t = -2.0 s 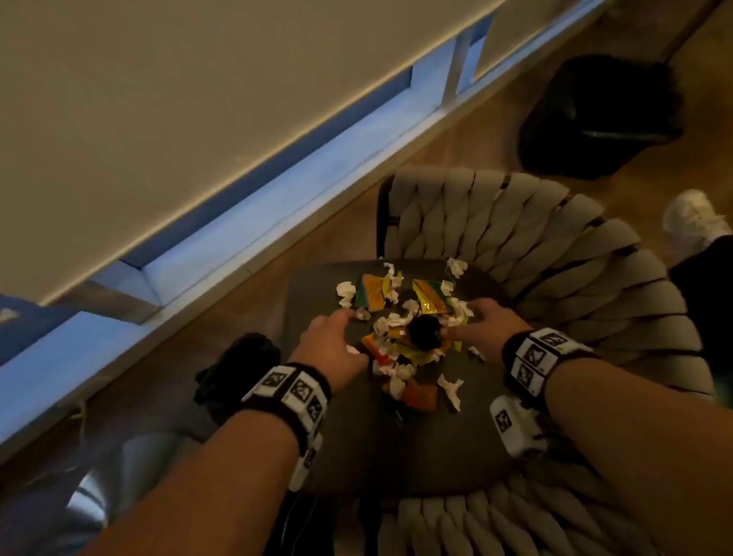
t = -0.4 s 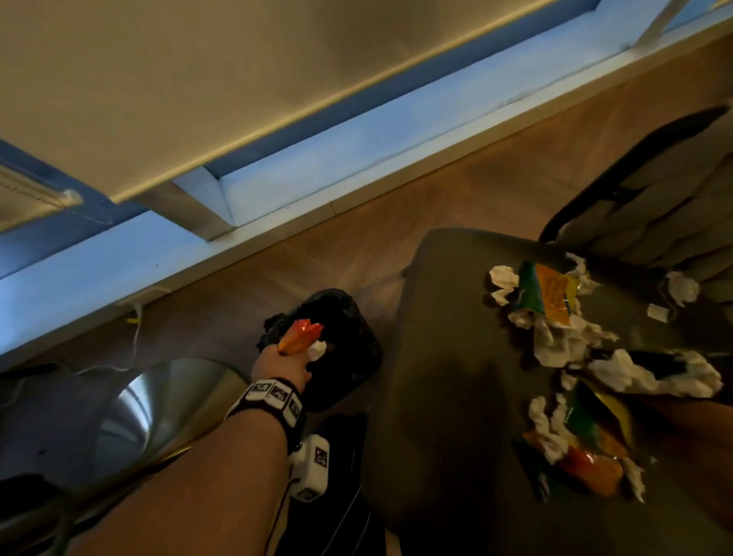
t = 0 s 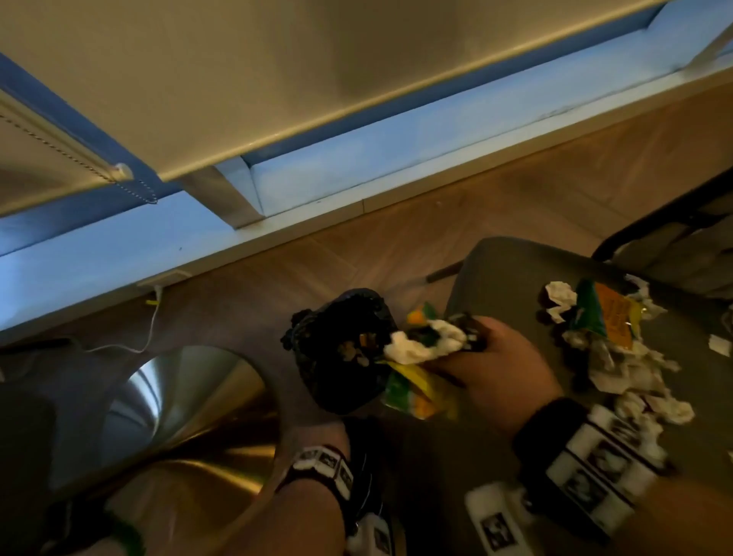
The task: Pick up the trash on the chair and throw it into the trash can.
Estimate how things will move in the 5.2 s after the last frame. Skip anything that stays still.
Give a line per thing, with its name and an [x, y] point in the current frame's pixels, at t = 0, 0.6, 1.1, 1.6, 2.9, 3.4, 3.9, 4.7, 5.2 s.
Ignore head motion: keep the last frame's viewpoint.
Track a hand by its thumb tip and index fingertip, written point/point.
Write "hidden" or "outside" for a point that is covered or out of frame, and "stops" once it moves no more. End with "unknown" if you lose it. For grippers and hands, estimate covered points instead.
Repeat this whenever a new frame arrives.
orange-green packet with tissue scraps: hidden hidden [613, 501] hidden [614, 480] [582, 467] [557, 424] [344, 356] hidden
red-orange foil wrapper: [647, 493] [647, 493] [647, 493] [647, 493] [647, 493] [647, 493] [663, 520] [612, 491] [402, 378]
tea bag with string and tag: outside outside outside outside outside [713, 414] [713, 453] stops
left hand: [335, 417]/[333, 425] [338, 441]/[341, 439] [491, 323]/[486, 295] [617, 523]/[672, 476] [591, 477]/[608, 461] [561, 464]/[575, 446] [543, 430]/[539, 401] [346, 367]/[332, 362] [342, 395]/[335, 411]
right hand: [423, 359]/[422, 342] [339, 346]/[364, 321] outside [637, 537]/[697, 445] outside/[721, 342] [731, 429]/[731, 394] [641, 482]/[642, 435] [584, 442]/[595, 437] [400, 347]/[401, 345]

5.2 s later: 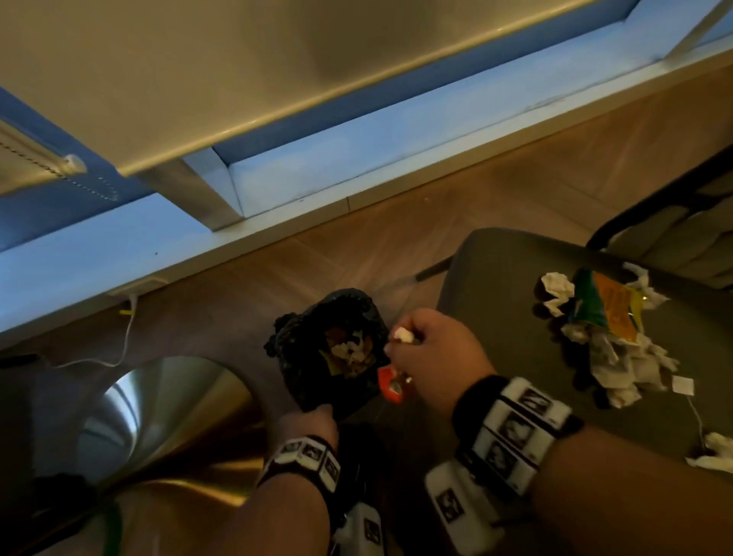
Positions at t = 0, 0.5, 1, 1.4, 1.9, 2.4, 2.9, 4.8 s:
red-orange foil wrapper: [393, 383] [339, 341] hidden hidden hidden hidden hidden hidden
orange-green packet with crumpled tissue pile: [613, 321] [613, 321] [613, 321] [613, 321] [619, 339] [583, 301] [502, 300] [341, 351]
tea bag with string and tag: [718, 445] [718, 445] [718, 445] [718, 445] [625, 396] [642, 385] hidden hidden
small white tissue scraps: hidden hidden hidden hidden hidden [721, 310] [665, 335] hidden
left hand: [330, 403]/[323, 420] [324, 394]/[322, 396] [623, 381]/[607, 279] [668, 434]/[672, 314] [636, 372]/[640, 331] [618, 330]/[652, 313] [546, 329]/[561, 310] [320, 396]/[316, 406]
right hand: [389, 348]/[391, 346] [356, 313]/[363, 313] outside [625, 526]/outside [623, 386]/[657, 347] [645, 375]/[647, 370] [587, 336]/[612, 290] [346, 318]/[372, 317]

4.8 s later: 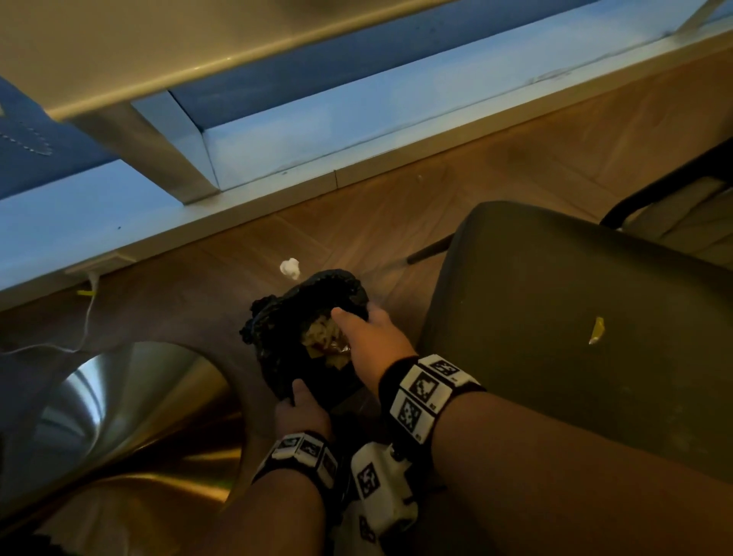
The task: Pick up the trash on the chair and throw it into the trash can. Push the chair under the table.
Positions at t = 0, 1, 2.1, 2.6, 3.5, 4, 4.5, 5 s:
woven grey chair: [596, 332] [596, 332] [596, 332] [596, 332] [647, 433] outside outside [408, 546]
left hand: [300, 388]/[296, 398] [601, 334]/[600, 327] [455, 319]/[439, 371] outside outside unknown
right hand: [330, 301]/[360, 300] [570, 461]/[696, 392] [651, 432]/[670, 418] outside outside unknown

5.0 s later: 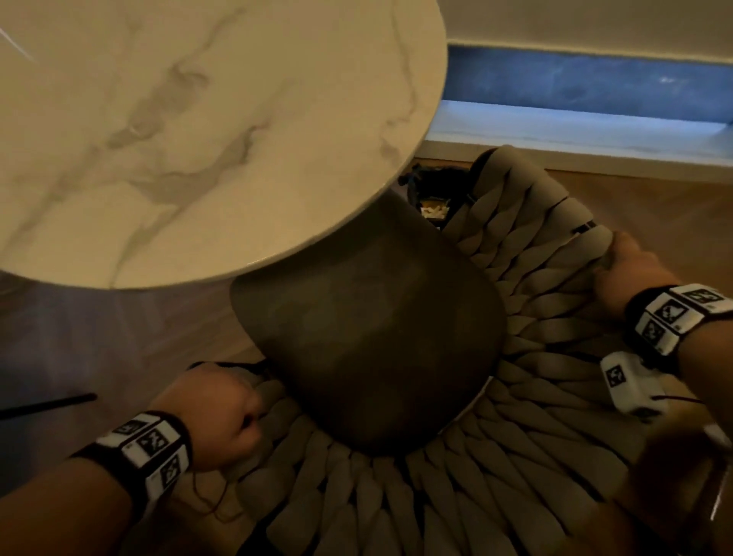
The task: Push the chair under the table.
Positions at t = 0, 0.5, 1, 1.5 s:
woven grey chair: [429, 367] [406, 347] [395, 349] [393, 351]
left hand: [255, 431]/[232, 428] [214, 386]/[194, 391] [220, 392]/[197, 397] [208, 375]/[197, 372]
right hand: [601, 265]/[614, 239] [556, 237]/[577, 214] [559, 244]/[572, 223] [556, 253]/[575, 243]

